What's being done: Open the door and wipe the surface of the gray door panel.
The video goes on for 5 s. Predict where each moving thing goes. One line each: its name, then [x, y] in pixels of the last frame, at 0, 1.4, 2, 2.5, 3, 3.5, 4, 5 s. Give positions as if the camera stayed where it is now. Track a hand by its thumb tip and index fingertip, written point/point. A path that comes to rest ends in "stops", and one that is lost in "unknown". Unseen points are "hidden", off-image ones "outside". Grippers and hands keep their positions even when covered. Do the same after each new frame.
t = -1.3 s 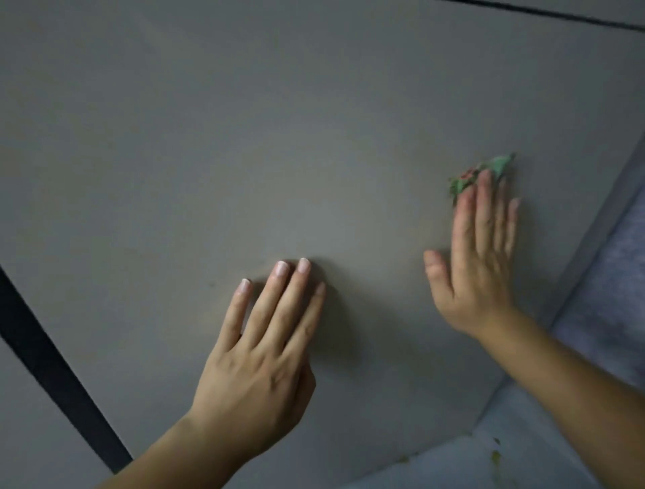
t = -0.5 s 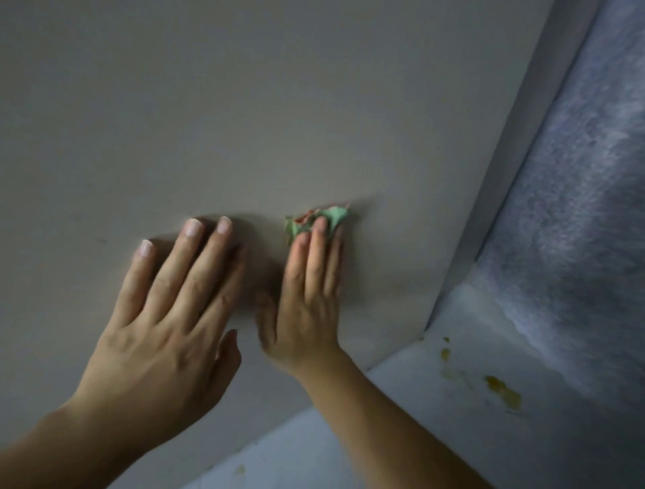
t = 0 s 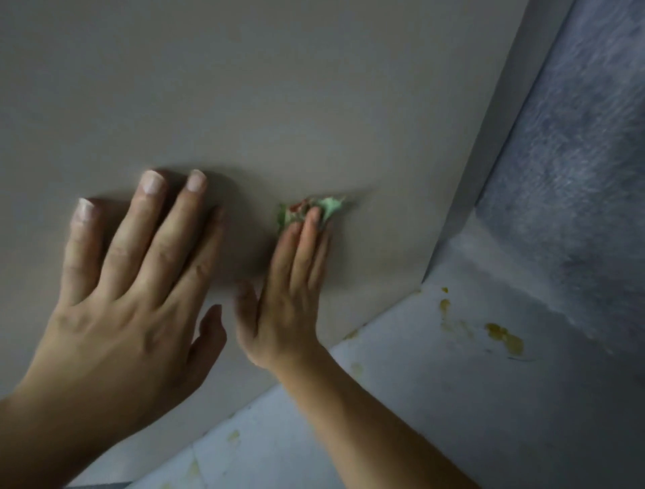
green rag: [309, 212] hidden [405, 268] [379, 298] [348, 323] [346, 328] [343, 327] hidden
left hand: [211, 297]/[209, 210] [271, 302]/[275, 228] [270, 303]/[275, 230] [249, 321]/[261, 245] [240, 321]/[255, 247] [232, 330]/[245, 255] [185, 372]/[200, 293] outside
right hand: [245, 274]/[297, 217] [422, 264]/[412, 261] [394, 268]/[410, 273] [362, 298]/[383, 302] [328, 314]/[351, 321] [318, 314]/[346, 319] [316, 329]/[344, 323] unknown

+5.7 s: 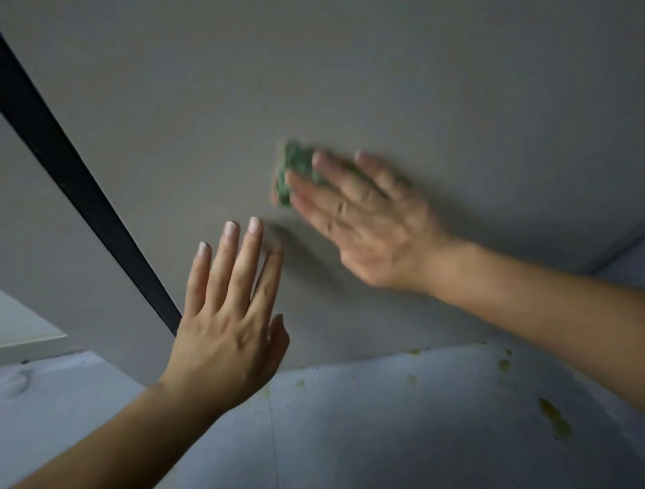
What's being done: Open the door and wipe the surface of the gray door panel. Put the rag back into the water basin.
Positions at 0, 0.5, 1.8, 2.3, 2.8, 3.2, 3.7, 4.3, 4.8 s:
green rag: [298, 171] [356, 237] [413, 307] [408, 316] [591, 319] hidden hidden hidden hidden
left hand: [272, 308]/[263, 233] [292, 331]/[285, 268] [324, 373]/[324, 320] [338, 382]/[339, 331] [547, 247]/[494, 264] unknown
right hand: [338, 214]/[293, 171] [386, 264]/[354, 238] [395, 339]/[418, 300] [410, 312]/[424, 308] [589, 262]/[535, 275] unknown

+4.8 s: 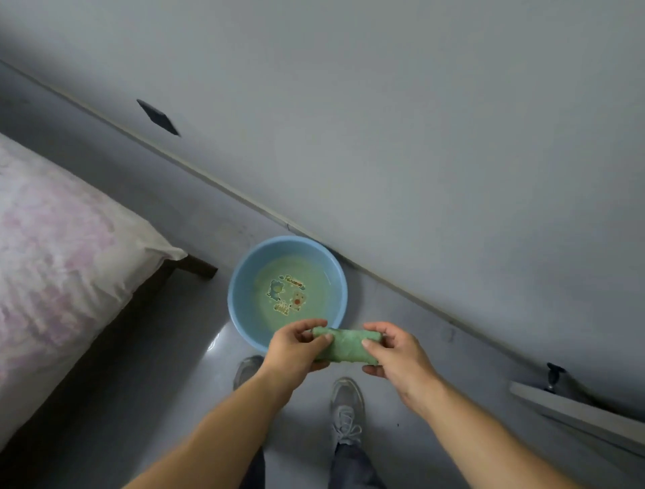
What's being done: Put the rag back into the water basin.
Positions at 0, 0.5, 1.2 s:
green rag: [348, 345] [337, 316] [340, 316]
left hand: [329, 337]/[328, 326] [326, 306]/[324, 308] [334, 308]/[329, 305]
right hand: [364, 342]/[361, 329] [345, 318]/[348, 311] [351, 314]/[354, 310]

